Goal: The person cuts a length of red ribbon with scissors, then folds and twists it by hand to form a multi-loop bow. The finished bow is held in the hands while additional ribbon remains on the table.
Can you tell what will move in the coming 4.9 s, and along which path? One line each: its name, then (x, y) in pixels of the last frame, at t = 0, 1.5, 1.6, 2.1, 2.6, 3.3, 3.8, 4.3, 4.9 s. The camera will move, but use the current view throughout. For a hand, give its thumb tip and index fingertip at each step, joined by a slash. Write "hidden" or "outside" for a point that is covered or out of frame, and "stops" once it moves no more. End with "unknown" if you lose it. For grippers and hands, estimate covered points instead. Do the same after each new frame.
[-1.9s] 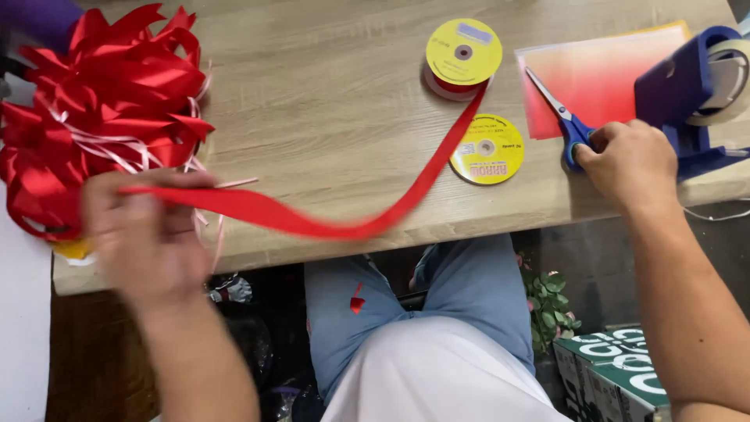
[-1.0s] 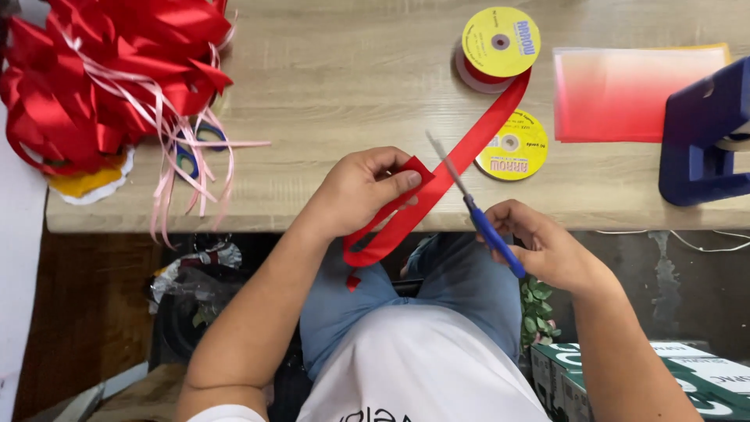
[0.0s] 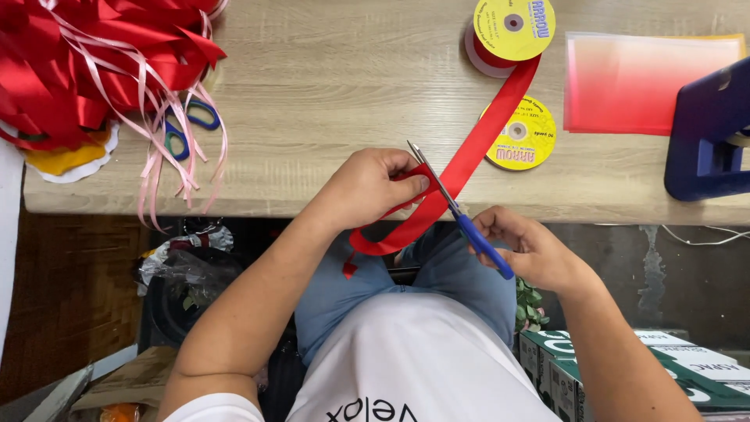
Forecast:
blue-handled scissors: (461, 216) (483, 212) (527, 189) (645, 126) (686, 145) stops
wide red ribbon: (416, 220) (422, 225) (422, 226) (422, 232) (477, 146) (382, 151) (382, 151) (382, 151) (489, 174)
thin yellow spool of pink ribbon: (518, 132) (518, 132) (518, 132) (518, 132) (509, 129) (519, 151) (530, 129) (537, 98) (541, 99)
thin pink ribbon: hidden hidden hidden hidden hidden (483, 128) (441, 179) (402, 255) hidden
left hand: (420, 183)/(423, 184) (425, 196)/(426, 199) (419, 190)/(423, 197) (384, 216)/(387, 207) (470, 199)/(469, 157) (474, 146)/(471, 112) (395, 218)/(383, 219) (290, 311)/(279, 311) (480, 202)/(476, 173)
right hand: (474, 258)/(470, 239) (493, 255)/(490, 222) (530, 226)/(528, 195) (612, 147)/(626, 138) (505, 139)/(506, 119) (532, 167)/(524, 142) (545, 139)/(543, 129) (558, 113)/(553, 95) (521, 129)/(545, 105)

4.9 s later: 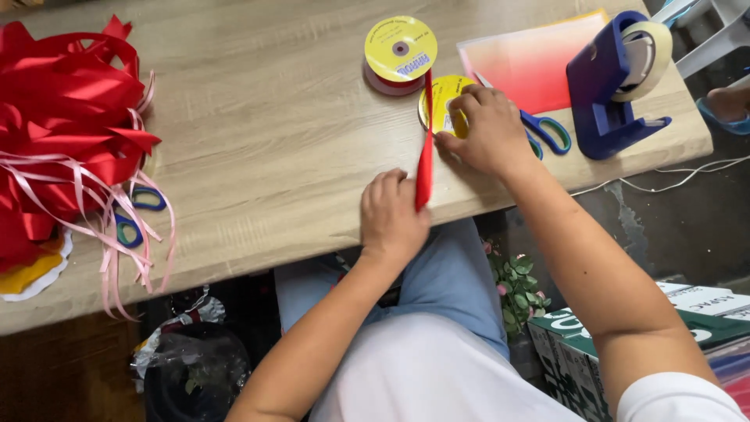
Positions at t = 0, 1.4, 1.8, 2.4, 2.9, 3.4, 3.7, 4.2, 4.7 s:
wide red ribbon: (424, 182) (160, 220) (260, 284) (386, 188) (329, 254) (365, 214) (348, 246) (327, 298) (364, 264)
yellow spool of red ribbon: (400, 54) (400, 54) (380, 74) (386, 73) (380, 53) (392, 50) (403, 50) stops
thin yellow spool of pink ribbon: (446, 105) (445, 121) stops
left hand: (423, 209)/(410, 184) outside (3, 368)/(2, 336) (378, 206)/(374, 204) (223, 406)/(224, 401) (339, 272)/(342, 282) (262, 360)/(259, 369) (294, 332)/(261, 345) (165, 308)/(154, 330)
right hand: (439, 135)/(454, 110) (386, 150)/(382, 145) (415, 103)/(391, 82) (411, 95)/(389, 67) (410, 80)/(383, 45) (420, 78)/(400, 57) (416, 86)/(399, 55) (322, 340)/(278, 297) (551, 206)/(552, 207)

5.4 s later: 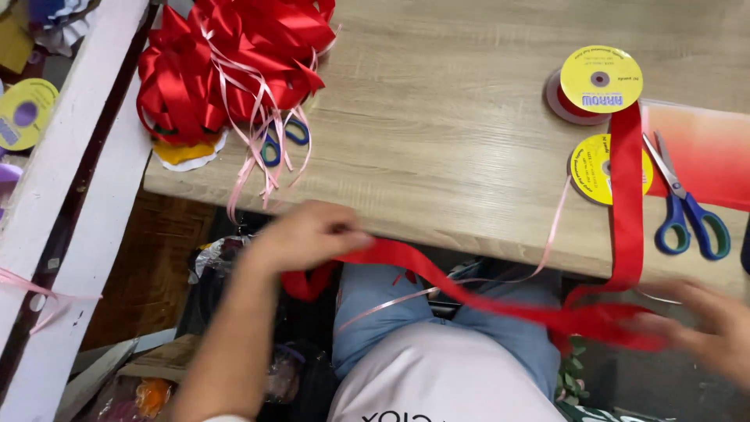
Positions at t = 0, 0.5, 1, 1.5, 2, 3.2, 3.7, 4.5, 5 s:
wide red ribbon: (457, 291) (498, 278) (491, 278) (501, 296) (509, 242) (516, 233) (533, 211) (510, 226) (515, 216)
left hand: (368, 242)/(356, 247) (373, 242)/(356, 249) (414, 250)/(395, 251) (451, 268)/(443, 261) (499, 249)/(494, 201) (484, 212)/(486, 197) (480, 219)/(499, 208) (488, 217)/(490, 208) (509, 230)/(503, 212)
right hand: (638, 318)/(637, 288) (640, 315)/(639, 313) (581, 311)/(573, 294) (565, 329)/(563, 322) (508, 268)/(510, 260) (534, 260)/(537, 253) (532, 228)/(530, 225) (521, 221)/(518, 204) (527, 211)/(519, 209)

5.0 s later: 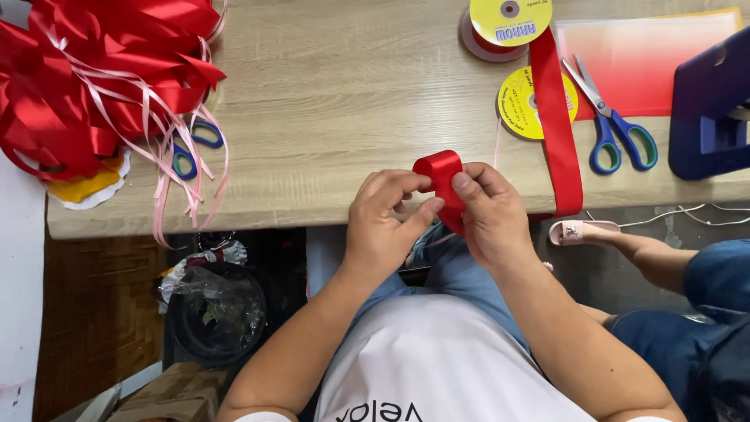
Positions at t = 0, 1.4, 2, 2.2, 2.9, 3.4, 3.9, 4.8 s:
wide red ribbon: (444, 182) (440, 180) (413, 185) (420, 186) (432, 191) (431, 192) (428, 192) (437, 199)
left hand: (439, 199)/(429, 181) (435, 194)/(424, 191) (398, 197)/(399, 190) (412, 200)/(408, 197) (436, 202)/(426, 202) (437, 199)/(428, 203) (436, 196)/(425, 203) (444, 211)/(429, 214)
right hand: (457, 172)/(450, 172) (453, 191)/(458, 180) (446, 222)/(458, 187) (434, 211)/(443, 195) (447, 203)/(454, 195) (450, 198)/(455, 196) (443, 194)/(454, 198) (446, 204)/(457, 206)

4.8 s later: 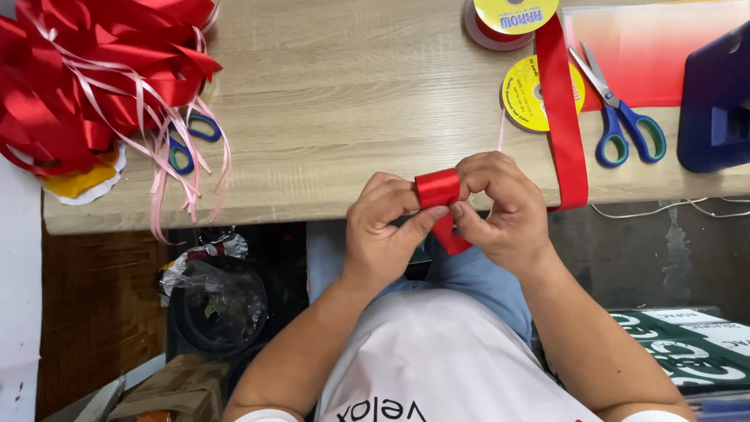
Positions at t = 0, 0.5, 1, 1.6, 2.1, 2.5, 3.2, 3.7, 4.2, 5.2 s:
wide red ribbon: (439, 193) (435, 186) (444, 191) (447, 191) (452, 190) (448, 186) (452, 188) (459, 187) stops
left hand: (446, 205)/(431, 209) (446, 203)/(434, 214) (448, 202)/(428, 212) (447, 200)/(432, 201) (451, 206)/(437, 210) (452, 206)/(437, 212) (446, 207)/(438, 195) (458, 203)/(449, 203) (458, 206)/(445, 206) (455, 208)/(446, 198)

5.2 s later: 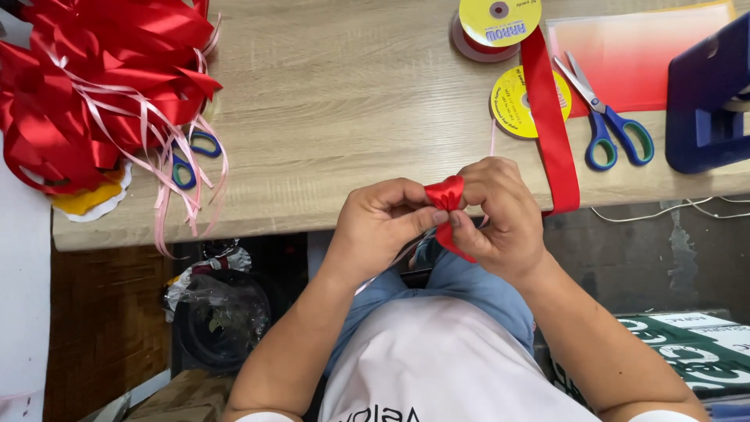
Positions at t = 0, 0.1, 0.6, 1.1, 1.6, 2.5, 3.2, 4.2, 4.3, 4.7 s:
wide red ribbon: (446, 197) (445, 197) (447, 194) (447, 175) (438, 173) (447, 190) (445, 176) (412, 179) (406, 177) (456, 203)
left hand: (445, 214)/(435, 204) (443, 213)/(433, 210) (446, 203)/(433, 200) (447, 182)/(438, 180) (430, 182)/(424, 185) (441, 201)/(434, 198) (437, 174)/(437, 167) (385, 142)/(394, 140) (381, 143)/(381, 143) (445, 180)/(449, 181)
right hand: (447, 207)/(454, 208) (447, 205)/(455, 206) (455, 199)/(461, 201) (455, 211)/(452, 183) (453, 216)/(443, 184) (462, 220)/(447, 204) (451, 204)/(456, 186) (466, 263)/(462, 249) (495, 276)/(481, 264) (470, 197)/(472, 179)

